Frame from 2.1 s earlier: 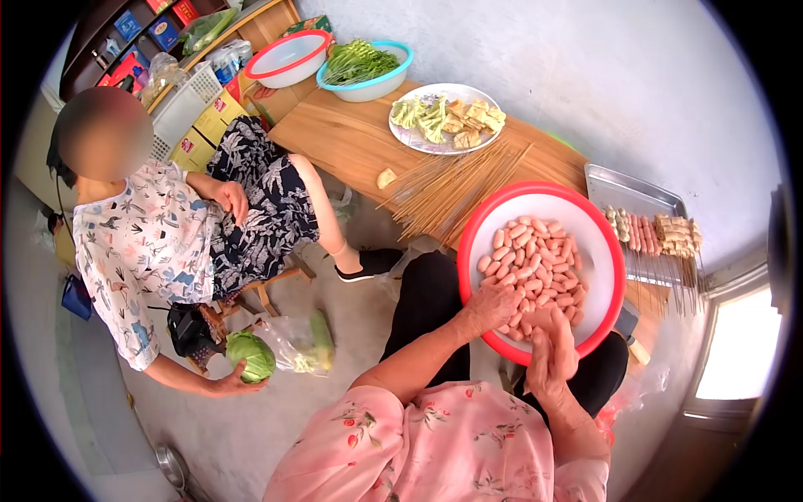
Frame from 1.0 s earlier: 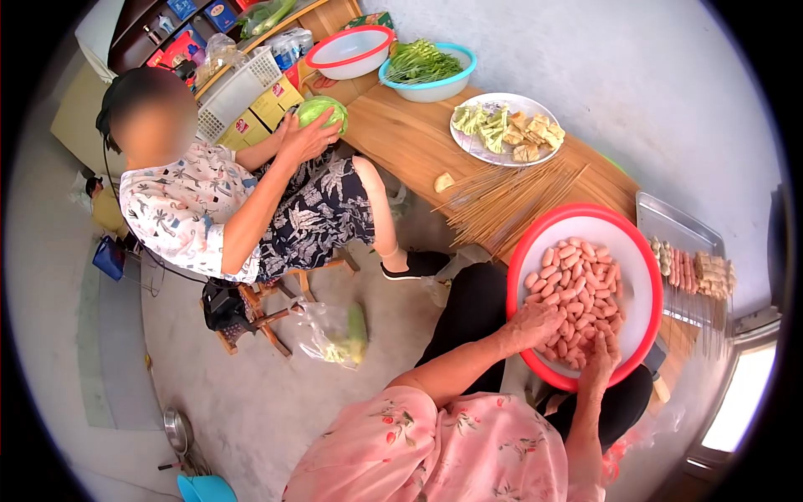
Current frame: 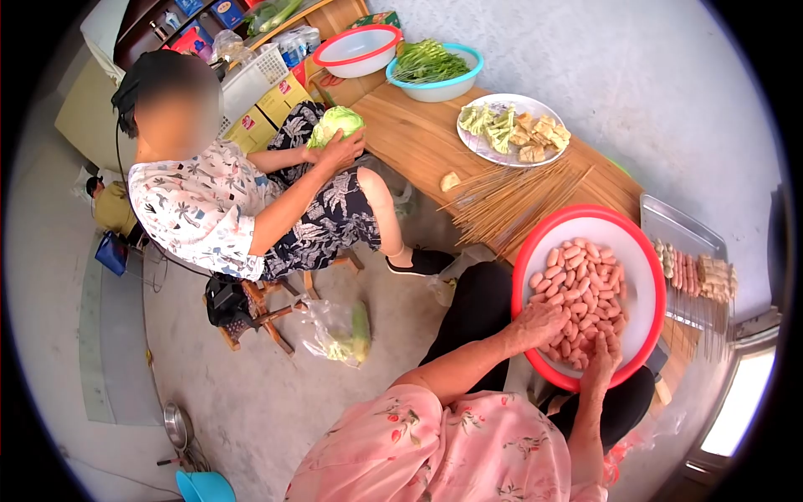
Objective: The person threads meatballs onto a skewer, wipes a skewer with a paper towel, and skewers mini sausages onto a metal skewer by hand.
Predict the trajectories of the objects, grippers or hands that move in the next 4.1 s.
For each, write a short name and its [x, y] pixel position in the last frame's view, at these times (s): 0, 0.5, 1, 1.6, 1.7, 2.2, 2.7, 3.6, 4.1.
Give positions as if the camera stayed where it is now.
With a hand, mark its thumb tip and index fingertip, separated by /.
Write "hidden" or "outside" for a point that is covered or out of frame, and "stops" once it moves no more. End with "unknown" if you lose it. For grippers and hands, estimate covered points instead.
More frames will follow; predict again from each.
left hand: [553, 349]/[560, 324] [556, 348]/[562, 322] [557, 349]/[562, 324] [558, 347]/[560, 322] [559, 347]/[561, 321] [563, 347]/[563, 331] [569, 334]/[569, 325] [569, 318]/[578, 306] [570, 322]/[566, 318]
right hand: [602, 331]/[598, 325] [599, 334]/[595, 327] [598, 335]/[593, 328] [599, 334]/[594, 328] [598, 334]/[594, 328] [558, 358]/[567, 344] [555, 376]/[555, 366] [561, 365]/[555, 345] [559, 369]/[556, 343]

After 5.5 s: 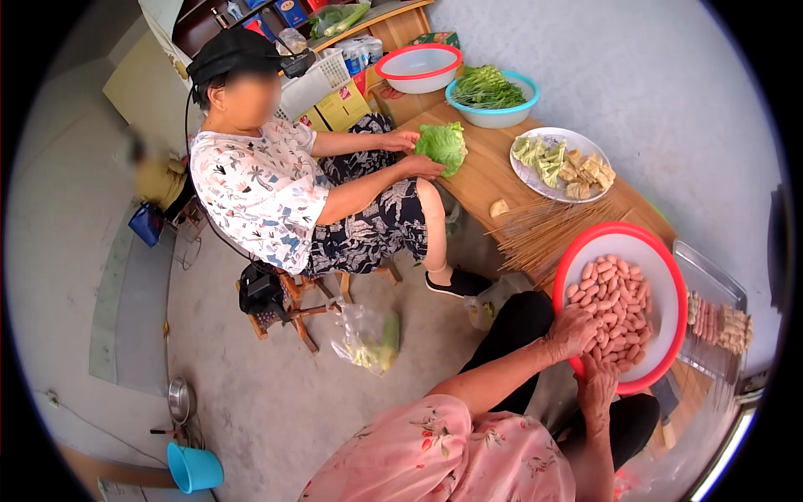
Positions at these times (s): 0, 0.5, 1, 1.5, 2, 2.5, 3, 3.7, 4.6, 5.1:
left hand: [602, 330]/[596, 326] [602, 333]/[596, 328] [595, 333]/[593, 328] [599, 332]/[593, 330] [598, 330]/[592, 327] [601, 330]/[597, 323] [599, 331]/[591, 328] [597, 326]/[590, 327] [533, 269]/[531, 261] [516, 270]/[514, 277]
right hand: [579, 377]/[584, 352] [579, 377]/[585, 350] [580, 376]/[589, 348] [579, 377]/[589, 351] [578, 378]/[586, 352] [577, 378]/[584, 350] [578, 376]/[586, 348] [590, 369]/[586, 347] [603, 377]/[616, 364] [611, 364]/[615, 363]

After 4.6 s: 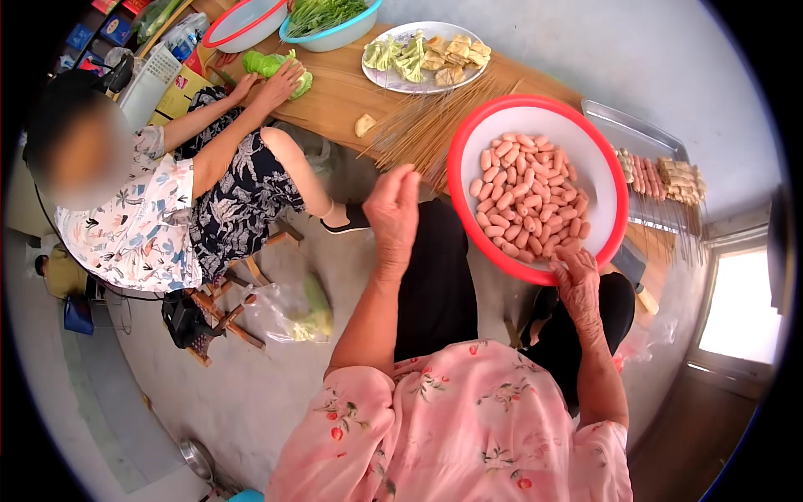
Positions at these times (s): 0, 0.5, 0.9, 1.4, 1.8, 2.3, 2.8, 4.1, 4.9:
red-rimmed plastic basin of mini sausages: [537, 190] [533, 189] [531, 186] [531, 183] [531, 182] [534, 181] [538, 183] [597, 223] [578, 215]
thin metal skewer: hidden hidden hidden [418, 165] [418, 161] [400, 181] [375, 190] [589, 207] [573, 242]
left hand: [413, 175]/[408, 168] [404, 181]/[406, 189] [393, 171]/[395, 174] [402, 179]/[405, 185] [401, 175]/[403, 182] [382, 205]/[381, 211] [366, 229]/[367, 234] [516, 278]/[515, 285] [511, 266]/[511, 273]
right hand: [549, 267]/[559, 250] [553, 250]/[557, 247] [553, 247]/[557, 244] [554, 246]/[558, 242] [554, 246]/[558, 241] [556, 245]/[558, 242] [557, 247]/[559, 246] [562, 288]/[559, 282] [569, 296]/[569, 284]

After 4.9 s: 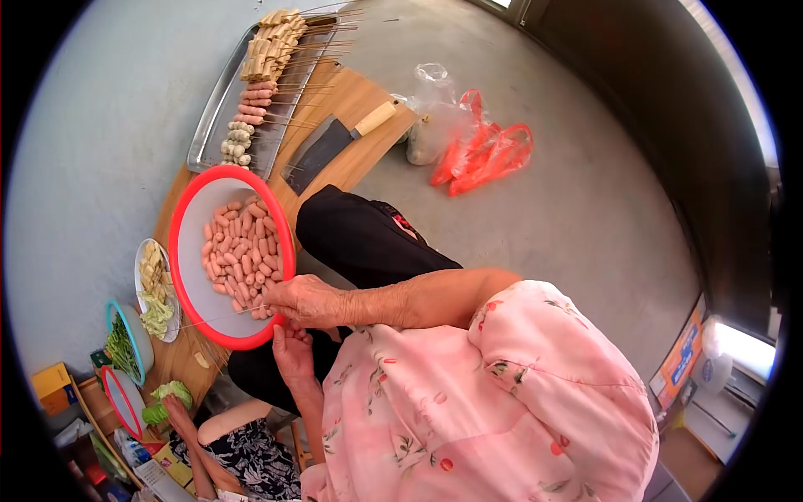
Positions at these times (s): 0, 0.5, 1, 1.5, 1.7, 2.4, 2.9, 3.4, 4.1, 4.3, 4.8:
thin metal skewer: [222, 319] [233, 268] [232, 251] [232, 242] [250, 216] [218, 291] [235, 332] [240, 307] stops
left hand: [272, 326]/[285, 317] [256, 311]/[270, 304] [263, 313]/[270, 310] [265, 313]/[271, 313] [260, 315]/[273, 315] [279, 331]/[294, 321] [290, 328]/[300, 322] [303, 312]/[307, 311] [322, 301]/[329, 296] [324, 300]/[331, 294] [326, 300]/[334, 302]
right hand: [277, 309]/[270, 303] [282, 284]/[274, 275] [285, 270]/[283, 268] [287, 262]/[280, 258] [283, 250]/[275, 254] [265, 313]/[265, 313] [270, 344]/[270, 344] [272, 323]/[272, 317] [274, 325]/[272, 319] stops

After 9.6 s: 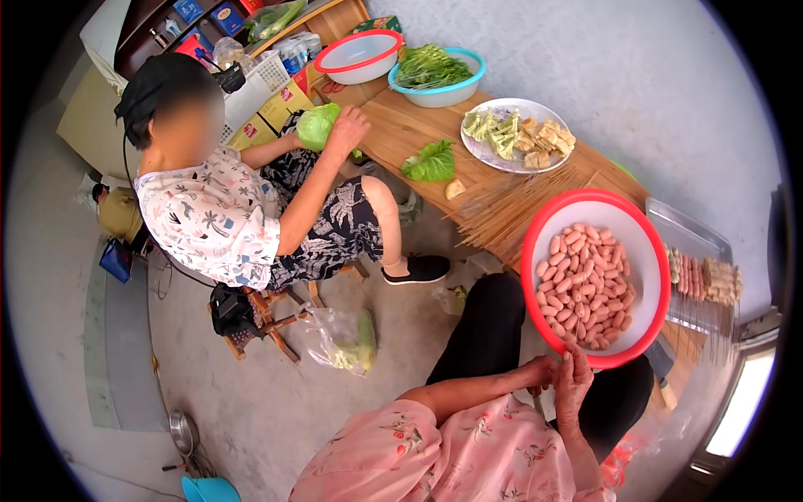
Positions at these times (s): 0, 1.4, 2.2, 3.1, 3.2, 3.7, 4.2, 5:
thin metal skewer: [583, 307] [590, 319] [593, 321] [538, 316] [538, 317] [594, 323] [614, 341] [612, 342]
left hand: [558, 379]/[554, 384] [561, 379]/[550, 385] [559, 380]/[553, 385] [551, 302]/[559, 309] [559, 311]/[566, 317] [556, 346]/[558, 324] [394, 386]/[395, 380] [392, 415]/[397, 410]
right hand: [567, 355]/[566, 345] [578, 360]/[574, 353] [584, 359]/[579, 354] [579, 377]/[588, 365] [574, 380]/[583, 367] [583, 377]/[586, 368] [600, 379]/[603, 366] [598, 380]/[600, 371]

